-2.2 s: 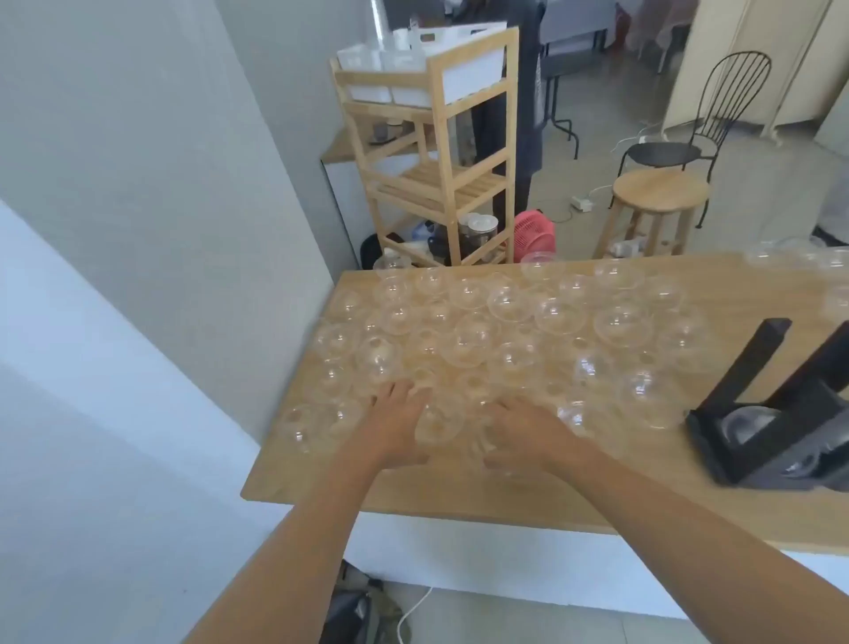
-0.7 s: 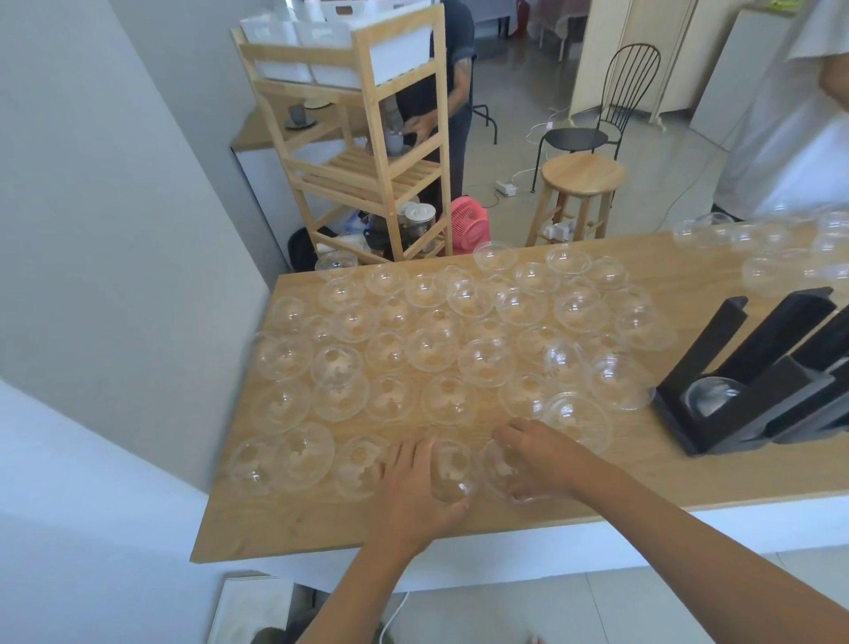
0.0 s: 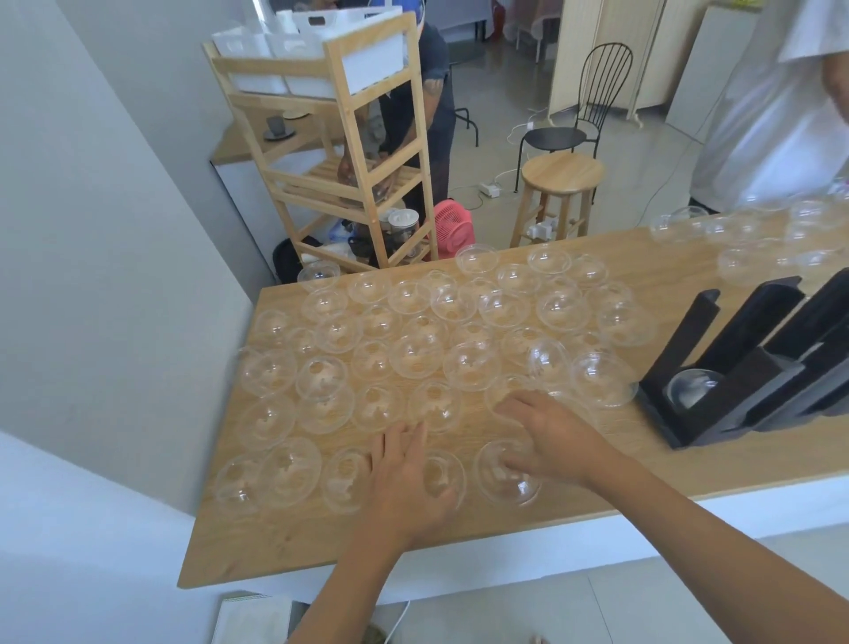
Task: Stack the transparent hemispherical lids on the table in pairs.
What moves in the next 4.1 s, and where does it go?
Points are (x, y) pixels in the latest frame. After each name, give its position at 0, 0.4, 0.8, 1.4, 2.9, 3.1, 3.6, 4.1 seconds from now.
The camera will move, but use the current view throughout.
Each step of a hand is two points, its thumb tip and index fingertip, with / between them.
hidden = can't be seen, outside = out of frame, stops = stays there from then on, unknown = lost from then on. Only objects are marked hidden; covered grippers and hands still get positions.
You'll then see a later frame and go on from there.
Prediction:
clear dome lid: (564, 412) (566, 422) (570, 423) (578, 422) (587, 425) (584, 431) (578, 435) (519, 432)
clear dome lid: (471, 364) (471, 364) (471, 364) hidden (475, 361) (473, 363) (476, 341) (420, 372)
left hand: (454, 484)/(425, 420) (495, 433)/(485, 365) (500, 401)/(492, 338) (549, 397)/(572, 334) (488, 398)/(502, 334) (489, 399)/(492, 340) (472, 344)/(493, 335) (442, 411)/(422, 343)
right hand: (500, 458)/(491, 406) (571, 459)/(551, 384) (564, 457)/(528, 384) (578, 463)/(540, 393) (573, 464)/(594, 414) (566, 472)/(582, 417) (560, 460)/(566, 390) (513, 468)/(507, 392)

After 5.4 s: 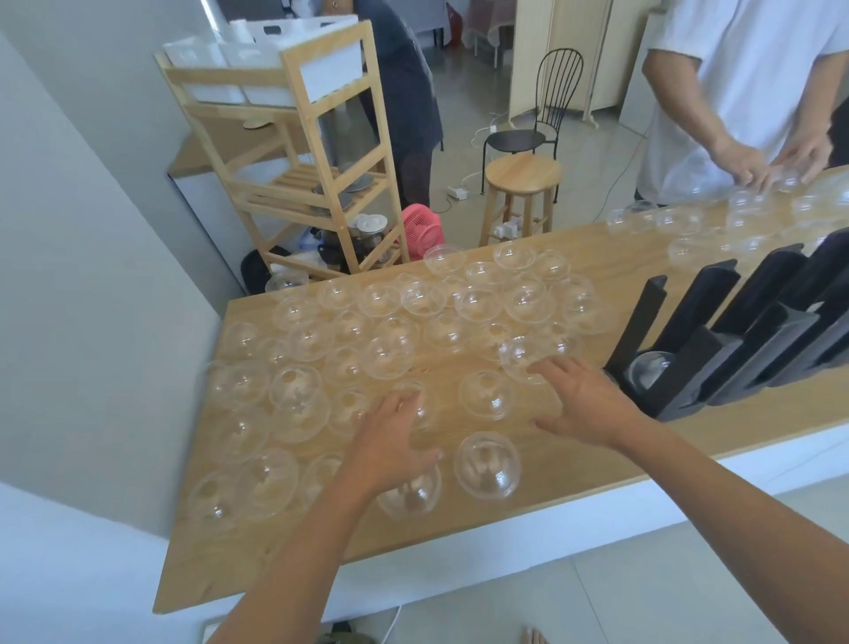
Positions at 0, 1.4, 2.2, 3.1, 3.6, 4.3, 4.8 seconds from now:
clear dome lid: (487, 394) (471, 373) (412, 474) stops
clear dome lid: (581, 382) (555, 387) (483, 419) (495, 454) stops
left hand: (440, 448)/(422, 386) (477, 397)/(464, 345) (425, 495)/(407, 435) (427, 500)/(405, 434) (429, 500)/(409, 426) (511, 398)/(507, 326) (540, 390)/(542, 329)
right hand: (528, 419)/(525, 364) (540, 424)/(538, 366) (471, 460)/(484, 399) (486, 497)/(484, 425) (487, 490)/(487, 411) (561, 362)/(561, 321) (572, 361)/(557, 335)

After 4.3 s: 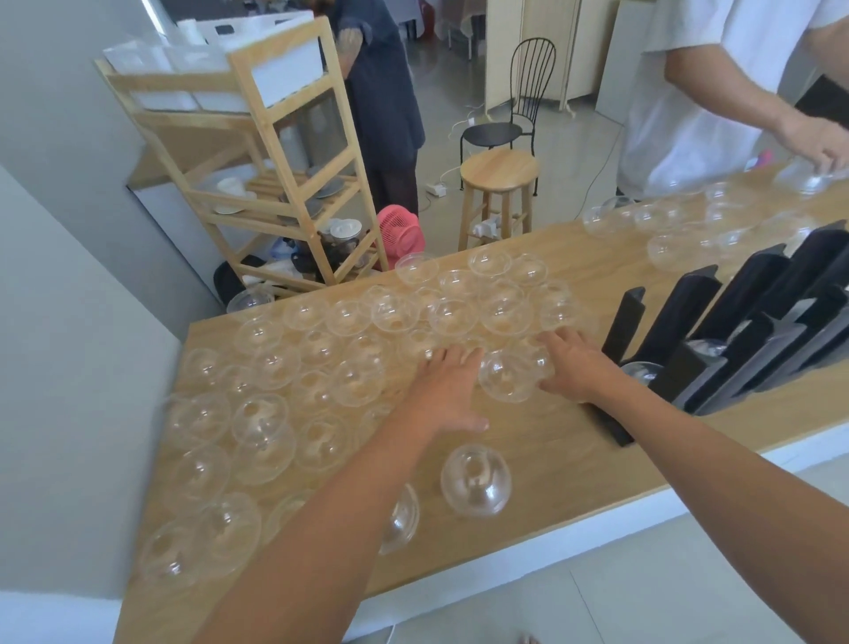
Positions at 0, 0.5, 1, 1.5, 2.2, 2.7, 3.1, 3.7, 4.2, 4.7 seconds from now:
clear dome lid: (507, 374) (512, 371) (475, 372) (386, 409) (385, 509) (397, 503) (406, 508) stops
clear dome lid: (537, 356) (548, 365) (522, 384) (476, 419) (470, 473) (475, 470) (482, 474) (490, 477) stops
clear dome lid: (324, 444) (324, 444) (324, 444) (324, 444) (324, 444) (324, 444) (324, 444) (324, 444) (326, 442) (342, 447)
clear dome lid: (382, 425) (382, 425) (382, 425) (382, 425) (382, 425) (382, 425) (382, 425) (382, 425) (386, 431) (414, 415)
left hand: (486, 424)/(480, 346) (519, 410)/(519, 343) (484, 419)/(489, 351) (415, 433)/(377, 375) (401, 538)/(369, 488) (413, 537)/(365, 474) (428, 543)/(399, 468) (334, 479)/(308, 410) (312, 455)/(320, 421) (360, 472)/(341, 414)
right hand: (539, 381)/(538, 335) (551, 376)/(535, 349) (517, 415)/(524, 357) (475, 456)/(467, 382) (475, 515)/(452, 438) (477, 515)/(458, 434) (486, 522)/(460, 442) (417, 454)/(410, 395) (382, 457)/(376, 402) (408, 449)/(407, 385)

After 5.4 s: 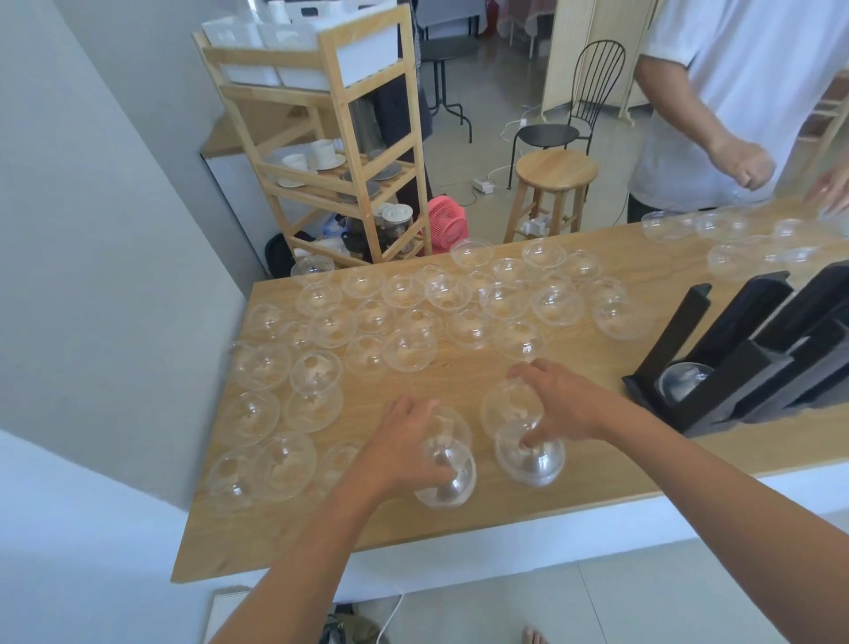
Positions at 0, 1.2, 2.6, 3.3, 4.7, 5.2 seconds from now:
clear dome lid: (442, 436) (447, 456) (436, 460) (436, 460) hidden hidden
clear dome lid: (512, 409) (526, 443) (517, 444) (517, 444) hidden hidden
clear dome lid: (283, 465) (283, 465) (283, 465) (293, 462) (438, 460) (444, 456)
clear dome lid: (345, 470) (345, 470) (337, 470) (337, 471) (532, 438) (533, 436)
left hand: (455, 473)/(439, 399) (461, 491)/(439, 418) (260, 507)/(248, 426) (288, 500)/(298, 415) (457, 480)/(415, 426) (462, 478)/(423, 416)
right hand: (516, 445)/(503, 371) (523, 487)/(513, 403) (331, 504)/(323, 430) (344, 503)/(331, 449) (532, 467)/(517, 397) (532, 464)/(519, 396)

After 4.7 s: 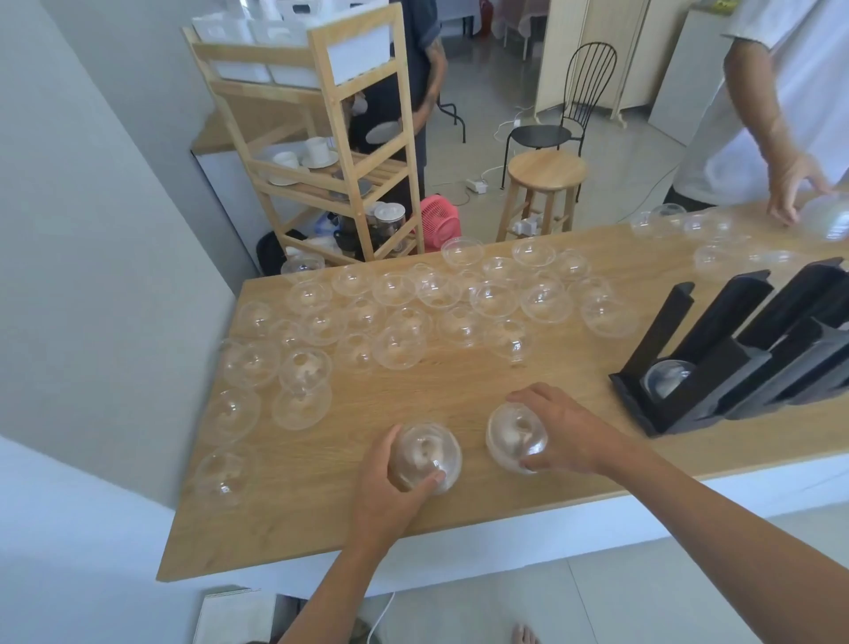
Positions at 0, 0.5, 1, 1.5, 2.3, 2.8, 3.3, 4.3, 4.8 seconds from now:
clear dome lid: (517, 434) (518, 433) (512, 440) (507, 440) (493, 436) stops
clear dome lid: (222, 477) (222, 477) (222, 477) (222, 477) (210, 474) (228, 475) (258, 474) (283, 464) (407, 434)
clear dome lid: (301, 404) (301, 404) (301, 404) (301, 404) (301, 404) (295, 404) (289, 402) (339, 395) (421, 337)
left hand: (444, 476)/(403, 423) (449, 474)/(411, 413) (448, 492)/(442, 417) (452, 482)/(422, 397) (235, 488)/(190, 442) (242, 491)/(208, 462) (271, 489)/(241, 457) (297, 484)/(270, 438) (416, 466)/(398, 401)
right hand: (519, 463)/(505, 394) (519, 460)/(507, 393) (511, 479)/(502, 397) (506, 483)/(496, 382) (299, 438)/(292, 383) (292, 436)/(286, 387) (274, 435)/(252, 393) (334, 428)/(310, 376) (405, 371)/(417, 313)

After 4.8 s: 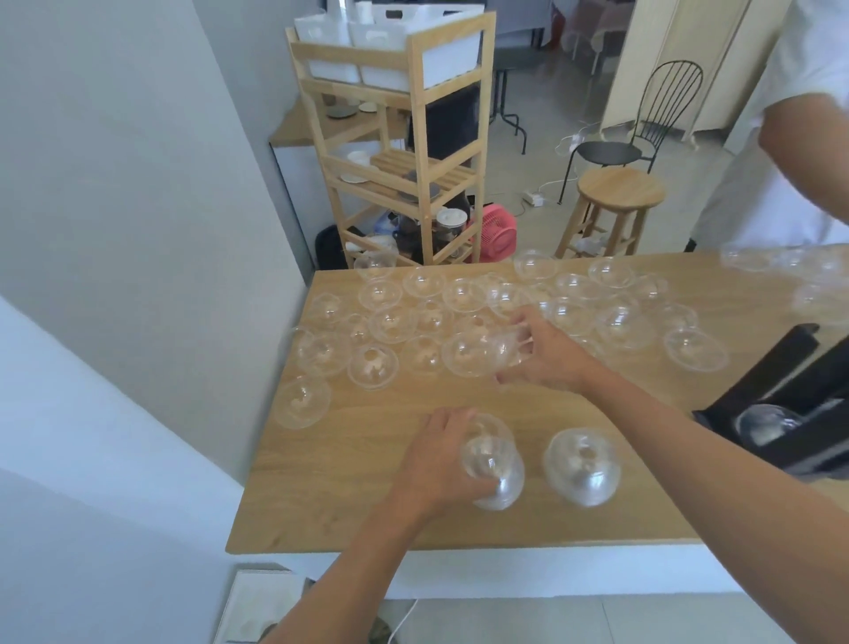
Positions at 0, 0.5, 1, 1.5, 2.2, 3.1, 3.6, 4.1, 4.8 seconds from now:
clear dome lid: (484, 445) (498, 464) (498, 464) (496, 463) (493, 462) stops
clear dome lid: (507, 348) (594, 390) (589, 458) (587, 457) (586, 459) (576, 459) stops
clear dome lid: (301, 401) (301, 401) (301, 401) (301, 401) (301, 401) (307, 398) (312, 397) (310, 400) (384, 379)
clear dome lid: (373, 365) (373, 365) (373, 365) (373, 365) (373, 365) (373, 365) (370, 364) (375, 385) (462, 357)
left hand: (496, 480)/(480, 410) (515, 494)/(489, 416) (519, 494)/(489, 419) (517, 493)/(486, 417) (517, 498)/(483, 409) (325, 426)/(282, 381) (319, 414)/(299, 366) (319, 422)/(325, 361) (401, 404)/(378, 351)
right hand: (491, 381)/(506, 323) (573, 420)/(597, 369) (575, 493)/(591, 420) (574, 511)/(600, 420) (577, 491)/(581, 406) (393, 397)/(391, 343) (355, 385)/(360, 333) (369, 415)/(359, 364) (456, 390)/(455, 326)

